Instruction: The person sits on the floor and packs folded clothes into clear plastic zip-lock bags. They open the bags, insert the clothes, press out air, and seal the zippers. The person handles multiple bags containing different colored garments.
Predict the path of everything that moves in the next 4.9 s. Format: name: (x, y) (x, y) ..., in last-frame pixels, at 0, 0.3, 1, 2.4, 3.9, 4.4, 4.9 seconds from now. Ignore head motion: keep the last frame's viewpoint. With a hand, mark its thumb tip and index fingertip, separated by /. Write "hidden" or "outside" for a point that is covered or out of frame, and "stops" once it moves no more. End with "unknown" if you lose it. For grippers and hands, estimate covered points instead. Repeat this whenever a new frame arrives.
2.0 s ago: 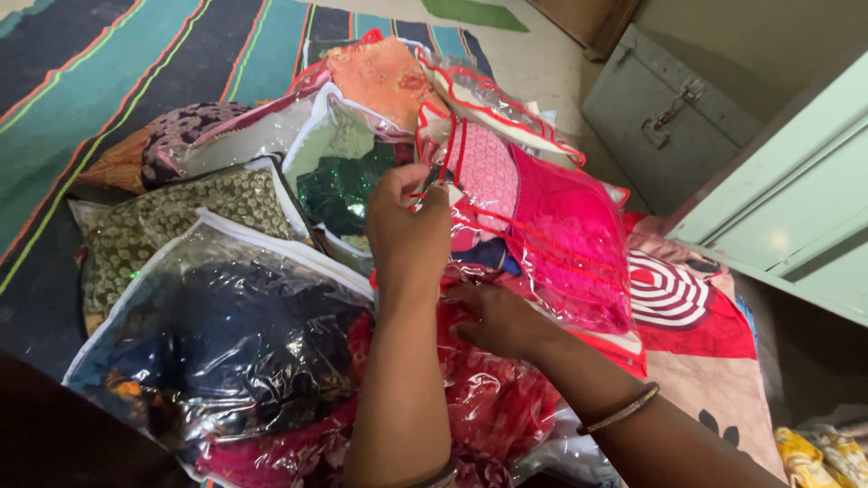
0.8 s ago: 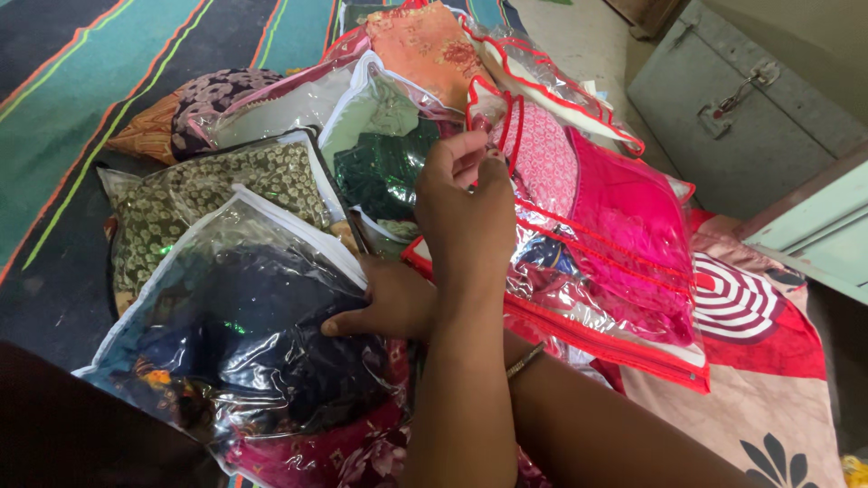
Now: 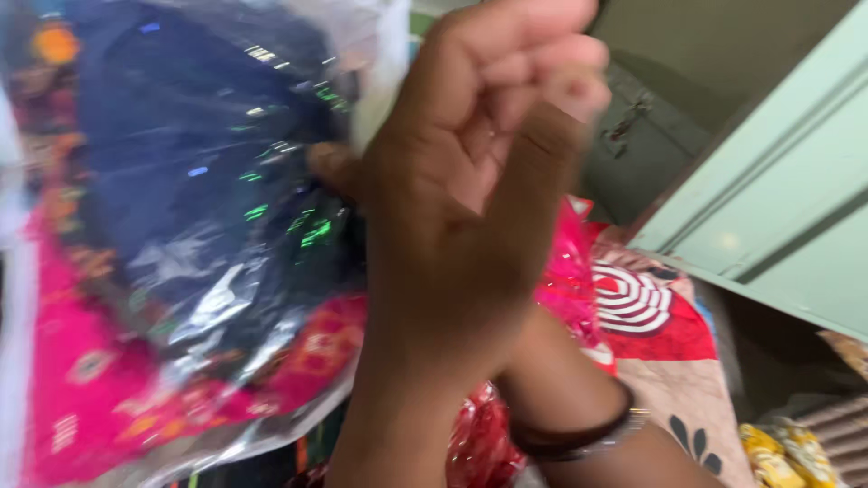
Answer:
white-trimmed clear zip bag with navy and pink clothes: (190, 224) (652, 182) (718, 362) (740, 381) (677, 351) (674, 350) (666, 343)
yellow floral cloth: (787, 458) (787, 458) (787, 458) outside (760, 365) (767, 392) (793, 412)
left hand: (568, 121)/(560, 69) (728, 152)/(744, 102) (623, 387)/(624, 333) (607, 365)/(603, 314) (561, 341)/(549, 297) (579, 337)/(544, 345) (561, 323)/(551, 336)
right hand: (337, 190)/(349, 185) (679, 180)/(704, 169) (648, 369)/(658, 316) outside (605, 356)/(630, 287) (713, 368)/(760, 341) (695, 369)/(724, 332)

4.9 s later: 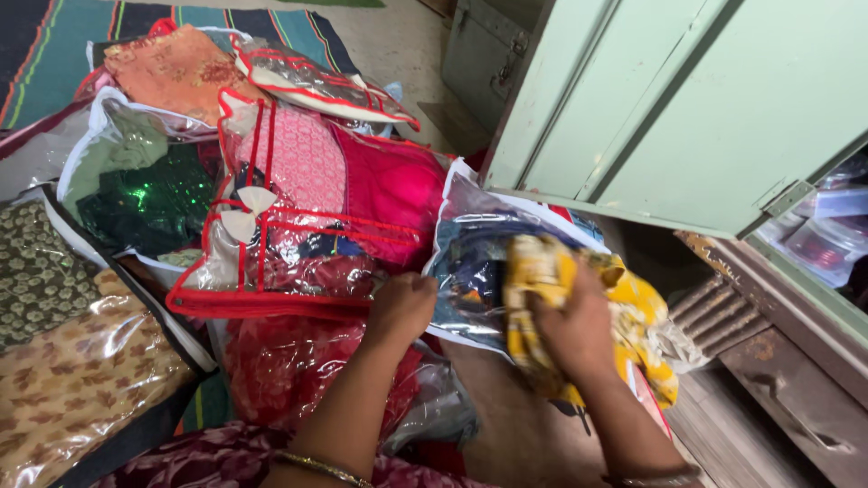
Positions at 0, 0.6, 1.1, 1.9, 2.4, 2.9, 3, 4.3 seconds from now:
white-trimmed clear zip bag with navy and pink clothes: (499, 278) (504, 285) (491, 276) (498, 278) (490, 286) (470, 305) (465, 310) (661, 253)
yellow floral cloth: (583, 314) (605, 327) (642, 372) (689, 388) (706, 419) stops
left hand: (426, 278)/(424, 293) (412, 295)/(410, 288) (373, 261)/(373, 256) (387, 258)/(372, 259) (389, 269)/(375, 269) (375, 261)/(329, 251) (385, 271)/(334, 260) (413, 245)/(469, 264)
right hand: (535, 296)/(554, 258) (615, 340)/(617, 284) (662, 371)/(674, 319) (626, 365)/(619, 334) (580, 329)/(597, 315) (596, 323)/(607, 308) (582, 329)/(606, 300) outside/(853, 204)

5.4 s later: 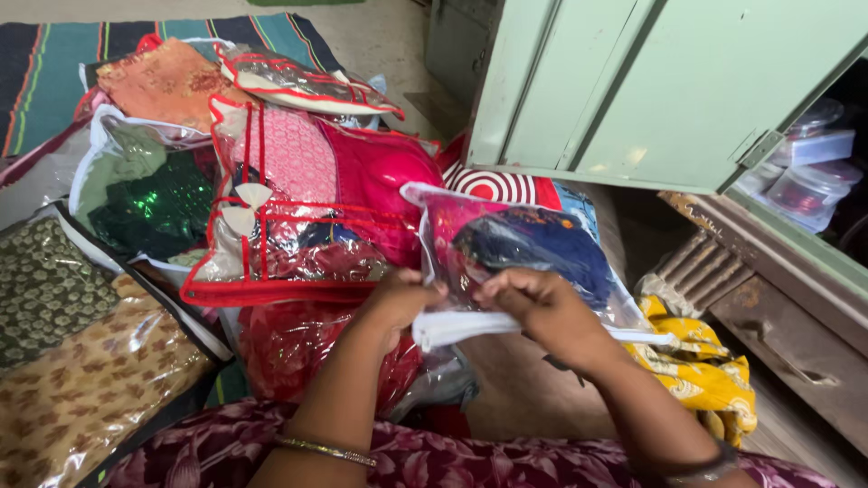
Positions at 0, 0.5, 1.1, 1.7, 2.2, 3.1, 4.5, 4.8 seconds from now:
white-trimmed clear zip bag with navy and pink clothes: (522, 264) (519, 268) (519, 264) (520, 261) (511, 253) (542, 261) (513, 249) (513, 256)
left hand: (442, 284)/(443, 287) (431, 308)/(434, 297) (424, 305)/(435, 294) (420, 301)/(417, 278) (406, 306)/(405, 273) (486, 296)/(501, 290) (468, 275)/(497, 279) (485, 277)/(491, 282)
right hand: (494, 292)/(481, 302) (456, 335)/(458, 321) (415, 341)/(434, 329) (423, 324)/(429, 320) (563, 313)/(565, 314) (555, 358)/(546, 335) (456, 273)/(456, 228) (493, 266)/(500, 241)

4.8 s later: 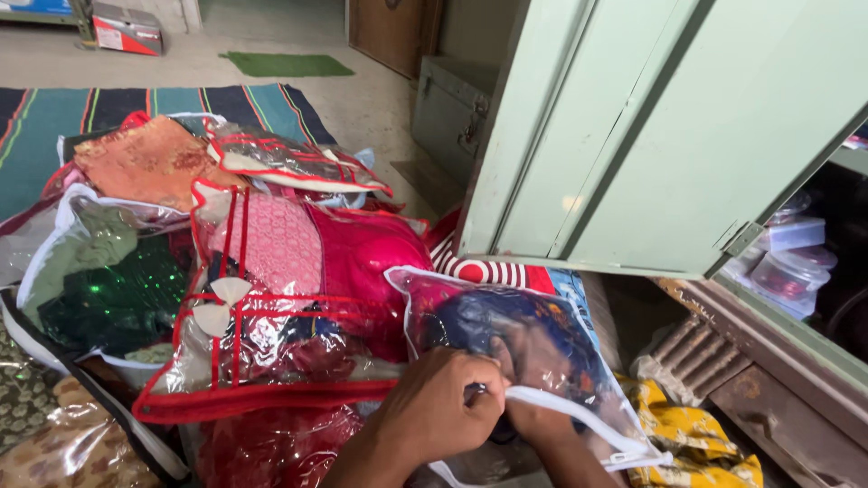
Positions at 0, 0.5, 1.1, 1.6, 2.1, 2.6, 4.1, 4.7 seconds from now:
left hand: (491, 392)/(498, 397) (463, 333)/(459, 296) (464, 356)/(445, 307) (457, 353)/(442, 314) (456, 361)/(442, 319) (456, 363)/(447, 318) (437, 346)/(416, 363) (413, 362)/(408, 370)
right hand: (494, 363)/(500, 335) (472, 354)/(486, 313) (505, 352)/(523, 316) (462, 363)/(460, 328) (478, 354)/(485, 320) (513, 333)/(536, 306) (481, 350)/(496, 305) (439, 386)/(449, 319)

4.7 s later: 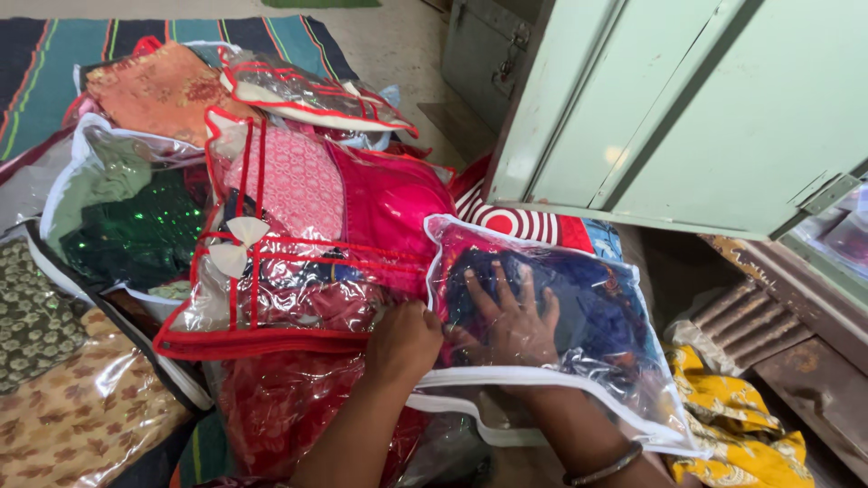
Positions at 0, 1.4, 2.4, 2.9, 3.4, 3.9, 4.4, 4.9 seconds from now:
white-trimmed clear zip bag with navy and pink clothes: (545, 325) (540, 325) (531, 321) (537, 316) (526, 322) (527, 325) (542, 341) (538, 324)
left hand: (430, 314)/(424, 322) (431, 301)/(419, 305) (413, 306)/(411, 284) (479, 290)/(468, 247) (512, 353)/(504, 302) (505, 363)/(499, 308) (482, 384)/(449, 303) (439, 352)/(396, 294)
right hand: (456, 339)/(470, 272) (492, 337)/(495, 305) (520, 321)/(525, 281) (510, 302)/(545, 260) (520, 301)/(548, 263) (543, 337)/(575, 292) (543, 386)/(598, 337) (533, 369)/(577, 307)

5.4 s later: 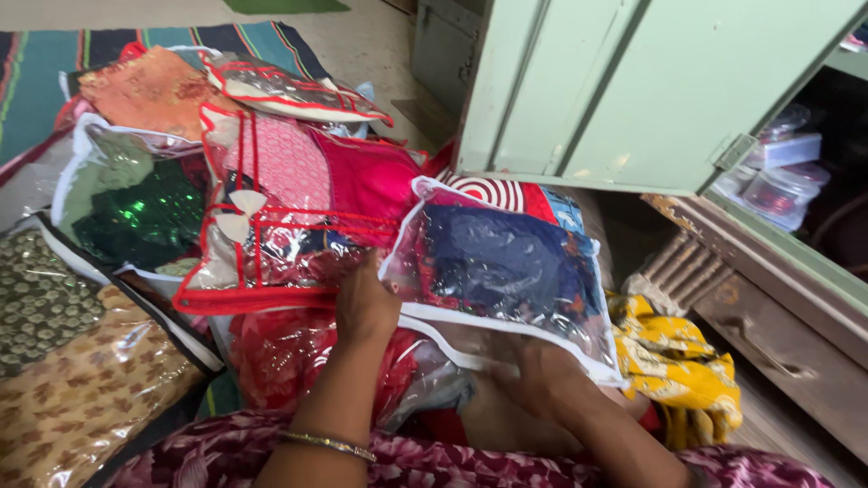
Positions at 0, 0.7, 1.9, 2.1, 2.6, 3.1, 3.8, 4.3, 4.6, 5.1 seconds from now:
left hand: (390, 287)/(377, 251) (436, 266)/(429, 233) (477, 265)/(494, 246) (478, 266)/(496, 242) (480, 277)/(502, 256) (489, 330)/(498, 305) (476, 322)/(465, 251) (462, 333)/(460, 259) (446, 320)/(407, 247) (416, 311)/(380, 287)
right hand: (489, 369)/(493, 330) (465, 275)/(484, 238) (472, 275)/(484, 239) (448, 261)/(457, 226) (429, 266)/(437, 224) (447, 283)/(453, 233) (475, 281)/(506, 225) (481, 293)/(510, 242) (492, 329)/(528, 271) (509, 323)/(533, 266)

